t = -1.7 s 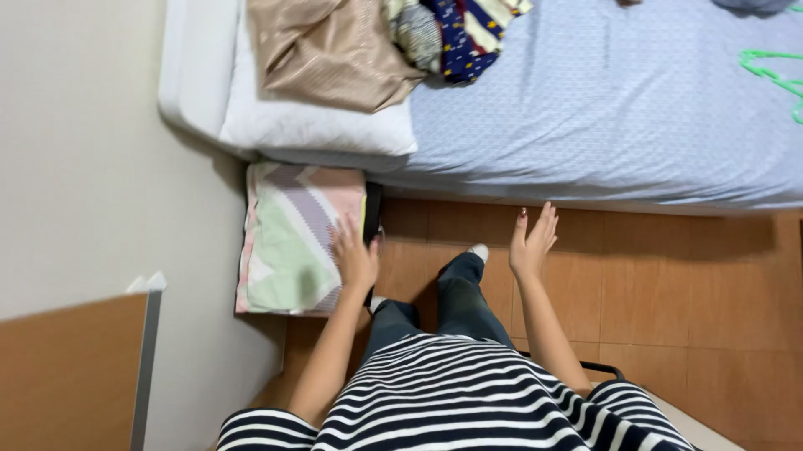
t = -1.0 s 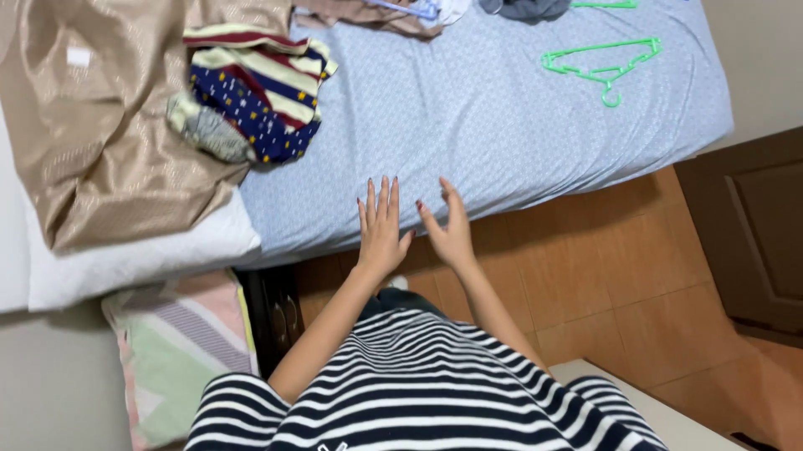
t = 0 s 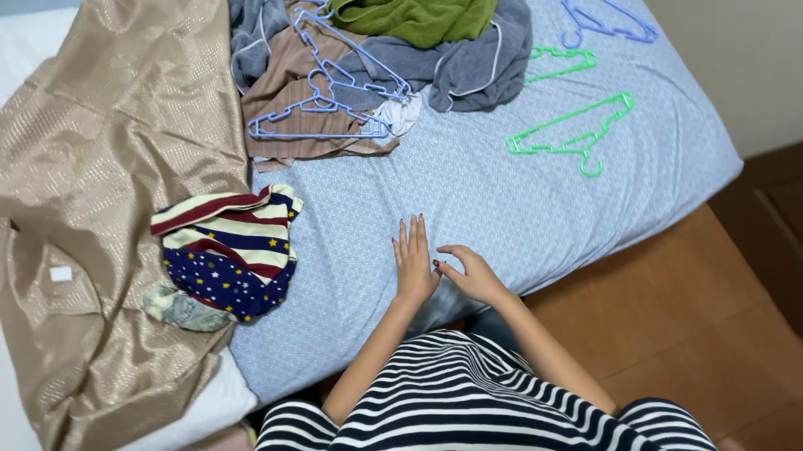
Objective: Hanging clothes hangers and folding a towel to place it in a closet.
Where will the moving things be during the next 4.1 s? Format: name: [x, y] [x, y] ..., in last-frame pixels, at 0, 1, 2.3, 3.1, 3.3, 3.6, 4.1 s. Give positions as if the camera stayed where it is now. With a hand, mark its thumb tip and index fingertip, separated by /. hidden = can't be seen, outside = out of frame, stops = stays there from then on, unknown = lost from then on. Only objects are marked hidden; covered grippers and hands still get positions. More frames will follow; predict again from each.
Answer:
green plastic hanger: [573, 132] [571, 138] [542, 195] [594, 150] [593, 154] [576, 159] [592, 187]
green plastic hanger: [558, 63] [558, 63] [558, 63] [558, 63] [550, 91] [597, 124] [658, 157]
left hand: [437, 265]/[418, 218] [548, 190]/[534, 178] [543, 188]/[556, 206] [613, 144]/[597, 139] [617, 145]/[598, 140] [589, 149]/[568, 143] [534, 130]/[564, 126]
right hand: [439, 264]/[438, 246] [592, 157]/[580, 138] [549, 215]/[536, 190] [578, 96]/[577, 68] [579, 119]/[580, 119] [655, 133]/[652, 135] [765, 140]/[762, 131]

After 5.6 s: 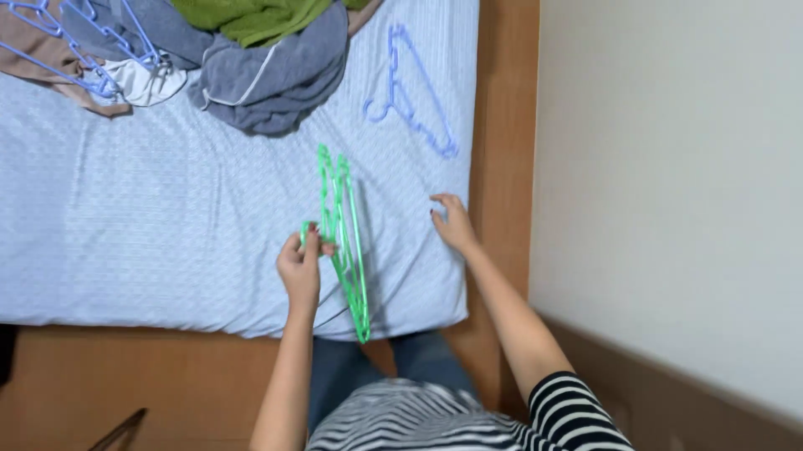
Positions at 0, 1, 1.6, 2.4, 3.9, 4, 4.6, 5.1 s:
green plastic hanger: [336, 244] [362, 236] [209, 276] [120, 441] outside outside outside outside
green plastic hanger: [353, 244] [374, 230] hidden hidden hidden hidden hidden hidden
blue plastic hanger: [417, 94] [425, 155] [284, 270] [150, 450] outside outside outside outside
blue plastic hanger: [60, 56] [60, 56] [60, 56] [60, 56] [60, 56] [60, 56] [60, 56] [50, 35]
left hand: [318, 230]/[325, 236] [354, 240]/[357, 231] [203, 271]/[211, 251] [100, 428]/[112, 408] outside outside outside outside
right hand: [434, 208]/[433, 194] [435, 218]/[439, 193] [351, 319]/[341, 293] [261, 446]/[237, 429] [76, 191]/[83, 183] [84, 155]/[90, 149] [136, 97]/[158, 94] [139, 92]/[135, 104]

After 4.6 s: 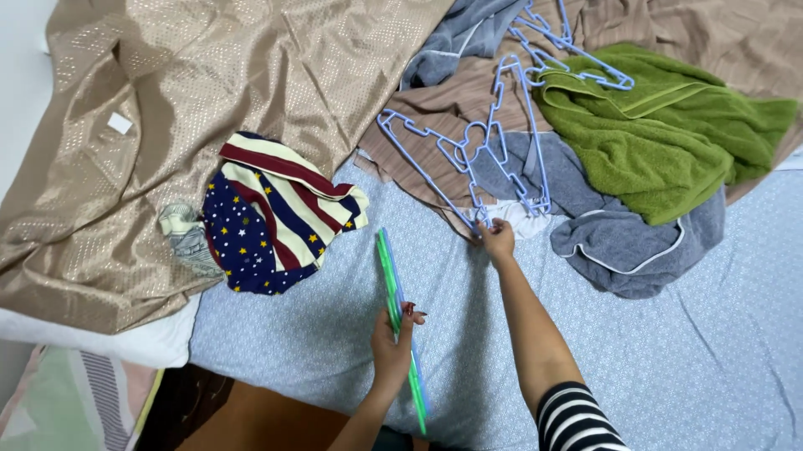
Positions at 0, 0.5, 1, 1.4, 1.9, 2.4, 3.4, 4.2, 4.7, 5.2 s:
green plastic hanger: [399, 328] [381, 327] [366, 370] [446, 435] outside [433, 428] [413, 358] [424, 393] outside outside
blue plastic hanger: [406, 323] [390, 319] [378, 364] [465, 429] hidden hidden hidden hidden hidden hidden
blue plastic hanger: [435, 169] [438, 164] [522, 278] [491, 405] outside [456, 422] hidden hidden hidden hidden
blue plastic hanger: [517, 138] [517, 138] [527, 179] [516, 204] [516, 204] [516, 204] [520, 217] [537, 361] outside hidden
left hand: [411, 315]/[411, 311] [391, 314]/[394, 311] [362, 314]/[372, 300] [460, 379]/[471, 357] outside/[511, 440] [448, 399]/[450, 390] [404, 337]/[404, 326] [458, 398]/[437, 373] outside outside
right hand: [479, 224]/[492, 221] [478, 216]/[470, 226] [564, 303]/[550, 300] [557, 340]/[546, 339] [559, 354]/[549, 358] [522, 284]/[518, 281] [492, 292]/[504, 274] [539, 406]/[539, 375] outside outside

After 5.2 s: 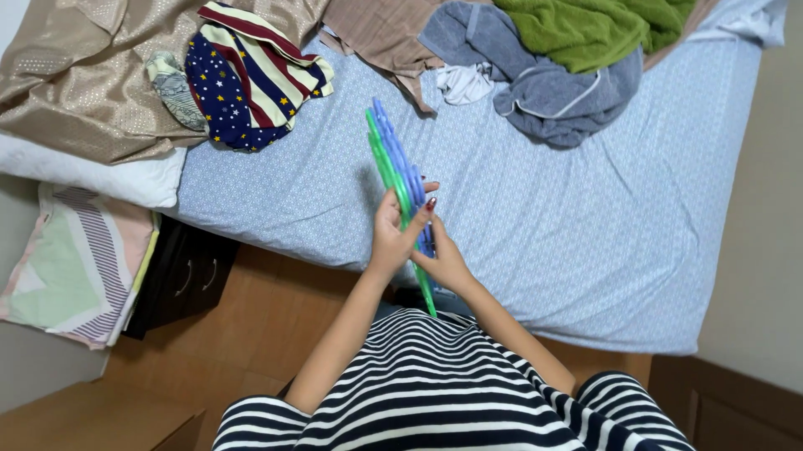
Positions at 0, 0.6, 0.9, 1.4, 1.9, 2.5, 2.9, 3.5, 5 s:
green plastic hanger: [400, 210] [472, 321] [560, 364] outside outside outside outside outside outside
left hand: [430, 207]/[422, 183] [505, 302]/[509, 282] [603, 351]/[609, 333] outside outside outside outside outside outside
right hand: [406, 251]/[423, 210] [462, 326]/[462, 325] [542, 366]/[542, 367] [736, 446]/outside outside outside outside outside outside

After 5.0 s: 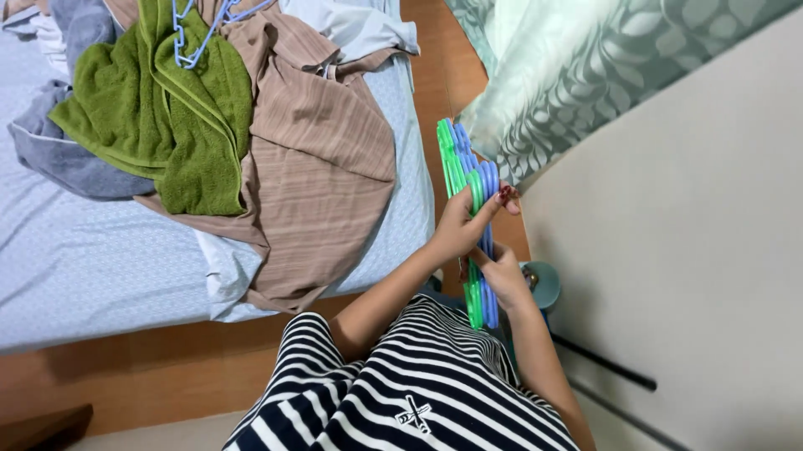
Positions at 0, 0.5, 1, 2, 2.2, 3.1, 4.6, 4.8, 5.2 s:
green plastic hanger: [460, 223] [468, 131] [463, 79] outside outside outside outside outside outside
left hand: [501, 197]/[511, 192] [478, 92]/[483, 89] [422, 46]/[428, 46] outside outside outside outside outside outside
right hand: [468, 246]/[465, 253] [517, 135]/[508, 143] [500, 28]/[490, 43] outside outside outside outside outside outside

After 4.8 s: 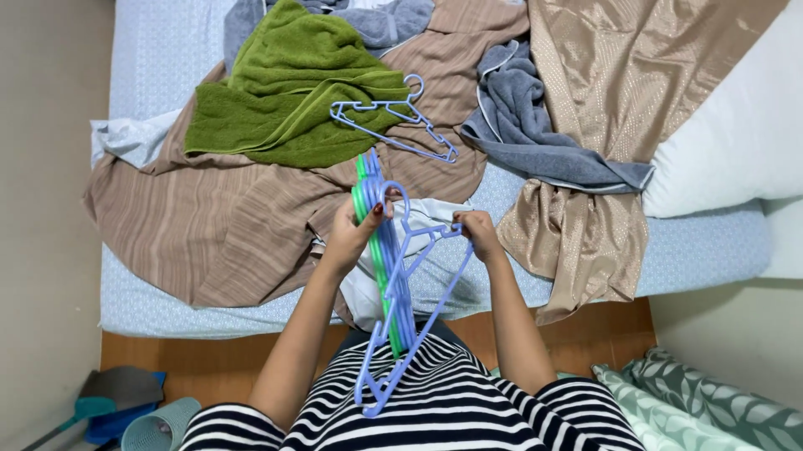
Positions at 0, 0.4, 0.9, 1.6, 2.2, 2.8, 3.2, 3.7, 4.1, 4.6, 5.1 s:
green plastic hanger: [378, 254] [365, 244] [351, 251] [354, 265] [368, 259] [356, 264] [323, 238] [338, 257] [323, 280] [290, 275] [300, 272]
blue plastic hanger: [412, 301] [401, 293] [385, 276] hidden hidden hidden hidden hidden hidden hidden hidden
blue plastic hanger: [395, 125] [395, 125] [395, 125] [395, 125] [386, 125] [421, 191] [363, 205] hidden hidden hidden hidden
left hand: [378, 210]/[387, 204] [365, 191]/[376, 187] [359, 208]/[360, 205] [352, 226]/[355, 224] [389, 246]/[385, 239] [370, 238]/[363, 226] [355, 218]/[345, 200] [349, 220]/[347, 216] [314, 247]/[314, 244] [262, 258]/[265, 255] [273, 257]/[277, 253]
right hand: [464, 214]/[453, 221] [446, 204]/[446, 217] [410, 186]/[415, 176] [427, 205]/[430, 198] [434, 166]/[451, 152] [452, 236]/[462, 241] [431, 266]/[427, 261] [401, 301]/[401, 286] [427, 262]/[439, 240] [431, 174]/[429, 182] [407, 171]/[453, 183]

